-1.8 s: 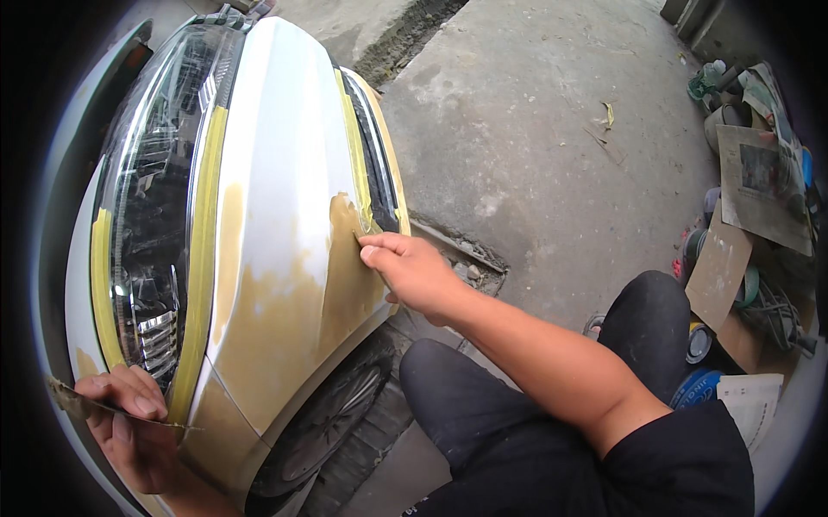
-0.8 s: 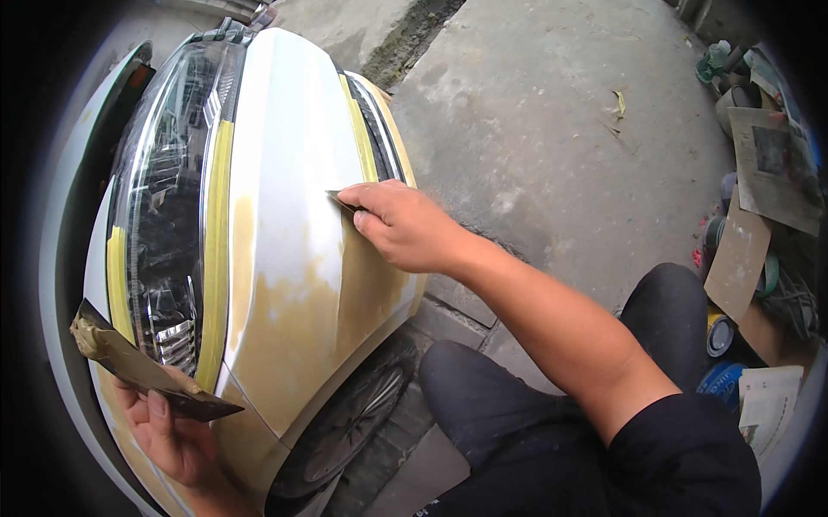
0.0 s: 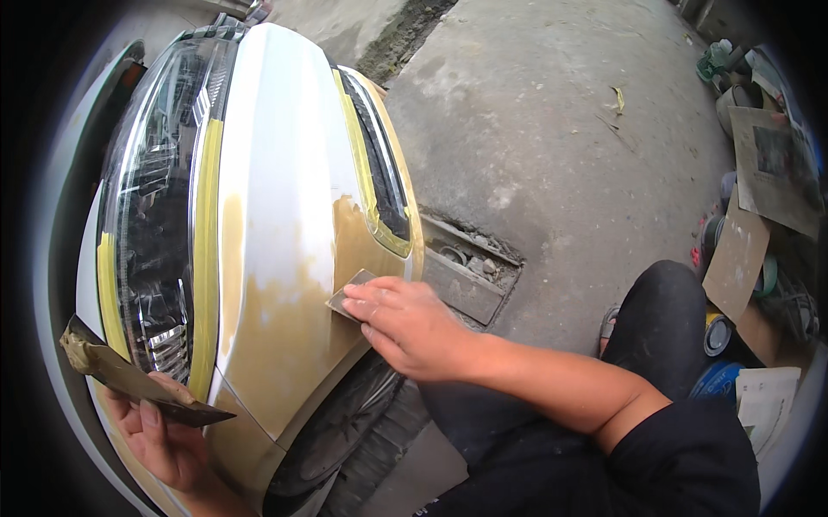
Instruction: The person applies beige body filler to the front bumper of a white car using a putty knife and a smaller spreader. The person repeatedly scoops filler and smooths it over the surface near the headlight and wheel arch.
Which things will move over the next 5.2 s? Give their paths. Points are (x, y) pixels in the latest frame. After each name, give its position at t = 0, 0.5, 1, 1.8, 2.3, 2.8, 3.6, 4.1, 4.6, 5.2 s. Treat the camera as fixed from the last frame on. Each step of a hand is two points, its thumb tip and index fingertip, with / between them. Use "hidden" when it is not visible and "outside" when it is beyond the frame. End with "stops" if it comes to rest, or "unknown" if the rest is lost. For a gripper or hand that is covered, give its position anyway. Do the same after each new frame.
wide dark putty knife with beige filler: (135, 380) (135, 380) (132, 384) (129, 393) (115, 358) (122, 329) (134, 329) (139, 330) (135, 330) (144, 336)
small gray spreader: (354, 296) (353, 261) (357, 239) (413, 266) (400, 304) (389, 316) (339, 254) (349, 247) (348, 263) (352, 275)
left hand: (146, 402)/(121, 351) (145, 402)/(121, 352) (140, 401)/(119, 354) (115, 397)/(106, 358) (103, 382)/(91, 332) (115, 366)/(105, 317) (132, 374)/(118, 320) (138, 375)/(120, 320) (135, 375)/(115, 321) (147, 382)/(126, 330)
right hand: (369, 320)/(349, 291) (365, 288)/(347, 261) (369, 257)/(352, 234) (420, 289)/(412, 262) (406, 322)/(396, 299) (395, 336)/(387, 310) (350, 277)/(337, 250) (366, 272)/(347, 251) (365, 295)/(342, 278) (372, 304)/(348, 290)

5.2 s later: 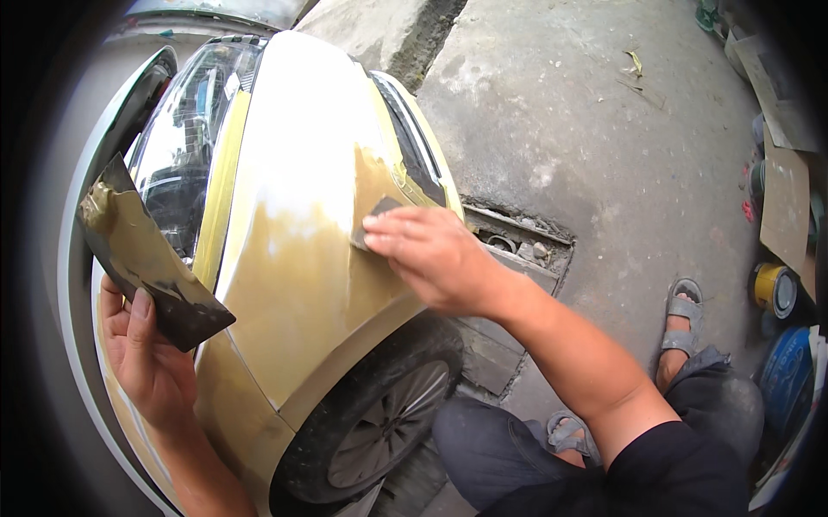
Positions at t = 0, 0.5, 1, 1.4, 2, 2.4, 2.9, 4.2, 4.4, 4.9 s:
wide dark putty knife with beige filler: (149, 258) (151, 260) (151, 256) (156, 247) (170, 242) (247, 273) (200, 251) (110, 356) stops
small gray spreader: (376, 225) (390, 229) (384, 223) (372, 304) (392, 331) (381, 217) (386, 252) (327, 352) (326, 336) (308, 323)
left hand: (139, 300)/(135, 253) (140, 304)/(133, 257) (141, 299)/(134, 251) (144, 289)/(141, 243) (153, 288)/(149, 239) (235, 307)/(228, 267) (196, 289)/(184, 247) (99, 386)/(88, 347) stops
right hand: (400, 258)/(372, 241) (407, 247)/(386, 234) (412, 243)/(390, 228) (387, 346)/(369, 319) (411, 349)/(396, 324) (396, 277)/(375, 238) (407, 295)/(381, 267) (355, 394)/(328, 392) (352, 382)/(323, 381) (337, 370)/(309, 366)

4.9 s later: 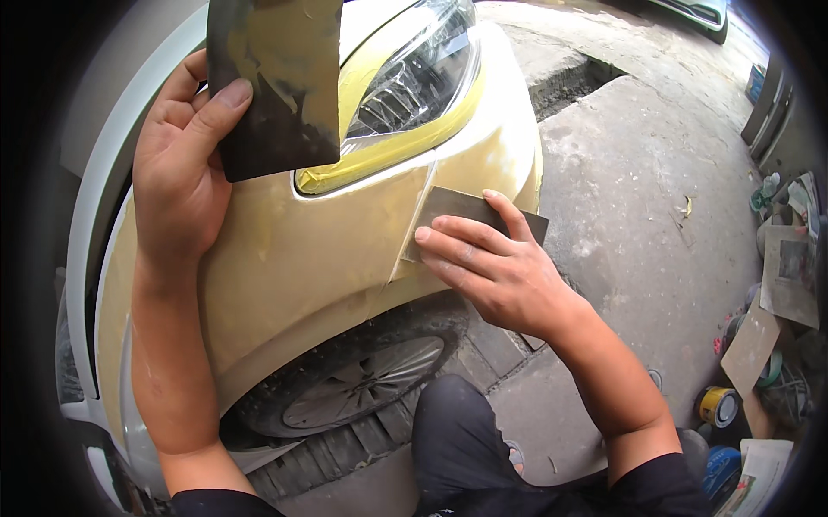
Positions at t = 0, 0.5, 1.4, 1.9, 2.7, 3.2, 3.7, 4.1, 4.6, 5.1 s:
small gray spreader: (468, 227) (472, 212) (479, 177) (470, 172) (464, 189) (455, 201) (446, 213) (431, 273) (441, 234) (479, 185)
right hand: (459, 279)/(436, 263) (464, 265)/(439, 249) (486, 222)/(470, 185) (477, 228)/(458, 185) (473, 230)/(454, 194) (457, 251)/(442, 210) (443, 265)/(433, 224) (429, 323)/(413, 286) (441, 283)/(426, 239) (488, 219)/(476, 181)

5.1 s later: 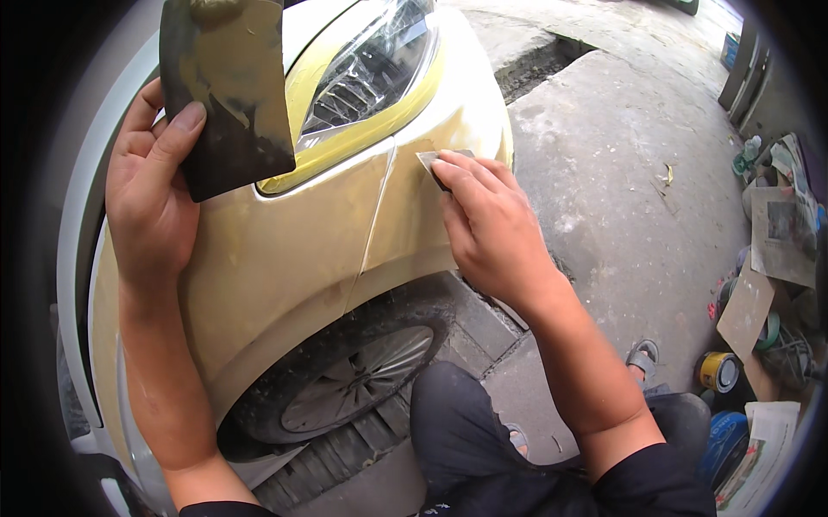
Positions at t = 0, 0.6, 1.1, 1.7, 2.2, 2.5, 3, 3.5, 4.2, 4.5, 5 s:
wide dark putty knife with beige filler: (229, 90) (236, 91) (235, 95) (235, 88) (235, 88) (260, 87) (290, 103) (247, 82) (252, 84) (252, 84) (244, 87)
small gray spreader: (444, 167) (431, 242) (443, 231) (427, 204) (432, 166) (462, 216) (361, 53) (461, 151) (444, 166) (433, 174) (434, 266)
left hand: (186, 111)/(208, 70) (189, 108)/(211, 64) (188, 110)/(211, 68) (189, 103)/(213, 66) (191, 108)/(213, 67) (223, 116)/(235, 76) (263, 140)/(273, 101) (218, 116)/(224, 75) (219, 117)/(226, 79) (217, 116)/(224, 79) (209, 117)/(219, 78)
right hand: (456, 199)/(441, 163) (431, 290)/(401, 277) (441, 284)/(414, 268) (443, 253)/(407, 225) (451, 213)/(422, 179) (470, 259)/(452, 230) (380, 128)/(342, 94) (473, 182)/(457, 152) (459, 196)/(437, 168) (444, 214)/(427, 181) (433, 303)/(423, 271)

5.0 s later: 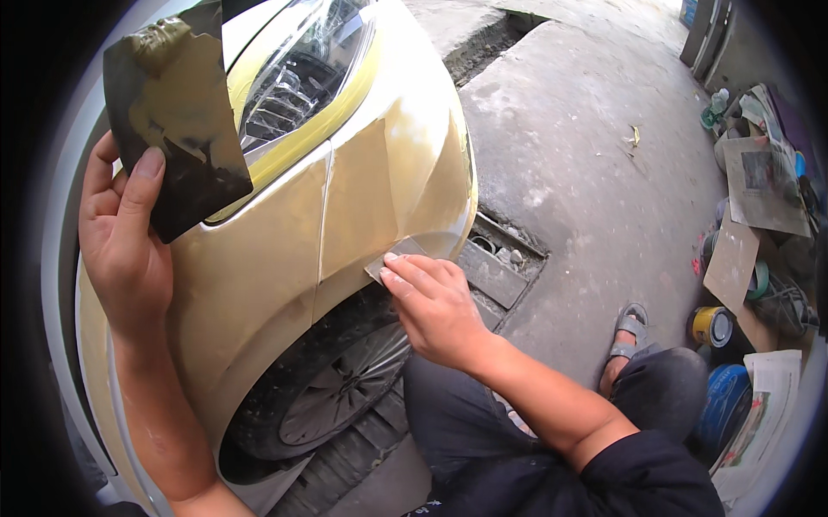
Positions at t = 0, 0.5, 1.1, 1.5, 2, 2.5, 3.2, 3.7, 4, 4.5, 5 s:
wide dark putty knife with beige filler: (176, 123) (171, 125) (172, 123) (170, 128) (168, 127) (171, 125) (172, 126) (297, 302) (342, 360) (360, 363) (355, 379)
small gray spreader: (396, 262) (406, 252) (430, 217) (428, 196) (401, 144) (400, 159) (450, 174) (410, 192) (385, 131) (448, 203) (371, 159)
left hand: (148, 161)/(153, 119) (139, 165)/(147, 118) (136, 166)/(145, 120) (139, 172)/(145, 124) (136, 172)/(139, 126) (137, 170)/(141, 124) (143, 172)/(149, 126) (313, 355)/(259, 311) (360, 391)/(313, 361) (375, 390)/(341, 360) (369, 403)/(336, 376)
right hand: (401, 299)/(385, 269) (412, 286)/(400, 256) (432, 250)/(427, 219) (442, 230)/(428, 203) (418, 171)/(396, 151) (421, 197)/(398, 176) (463, 215)/(441, 191) (434, 235)/(407, 209) (408, 173)/(379, 144) (454, 237)/(426, 225) (396, 202)/(367, 173)

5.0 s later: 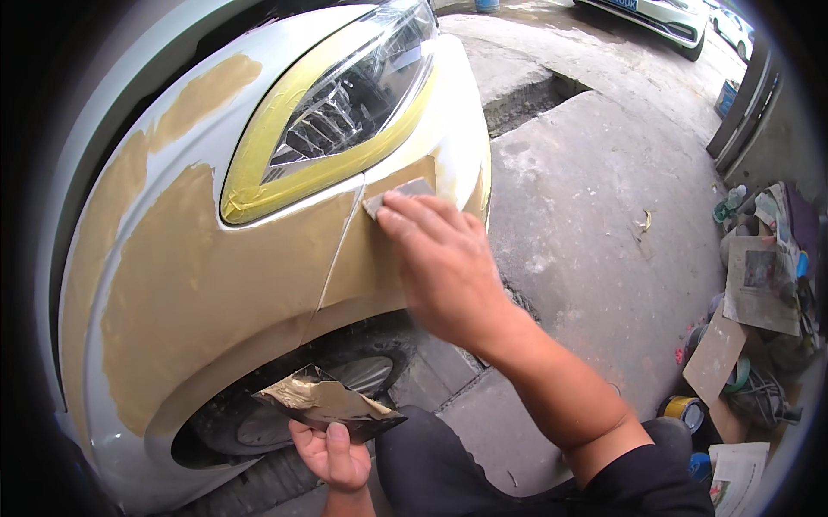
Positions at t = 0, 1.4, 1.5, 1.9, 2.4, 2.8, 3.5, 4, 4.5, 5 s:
wide dark putty knife with beige filler: (330, 405) (330, 403) (328, 402) (332, 402) (339, 404) (370, 397) (422, 378) (445, 352) (384, 343) hidden
small gray spreader: (399, 200) (421, 176) (401, 201) (408, 196) (436, 214) (486, 221) (488, 253) (514, 285) (461, 163) (454, 157)
left hand: (338, 430)/(311, 397) (338, 431)/(313, 395) (337, 429)/(311, 395) (339, 428)/(312, 394) (347, 430)/(322, 397) (381, 427)/(353, 391) (436, 409)/(409, 381) (477, 384)/(448, 375) (408, 372)/(380, 356) unknown
right hand: (412, 249)/(391, 214) (436, 216)/(419, 175) (405, 251)/(387, 207) (417, 251)/(396, 209) (441, 254)/(418, 227) (481, 260)/(459, 233) (516, 298)/(490, 277) (560, 321)/(539, 320) (478, 202)/(458, 179) (466, 201)/(446, 176)

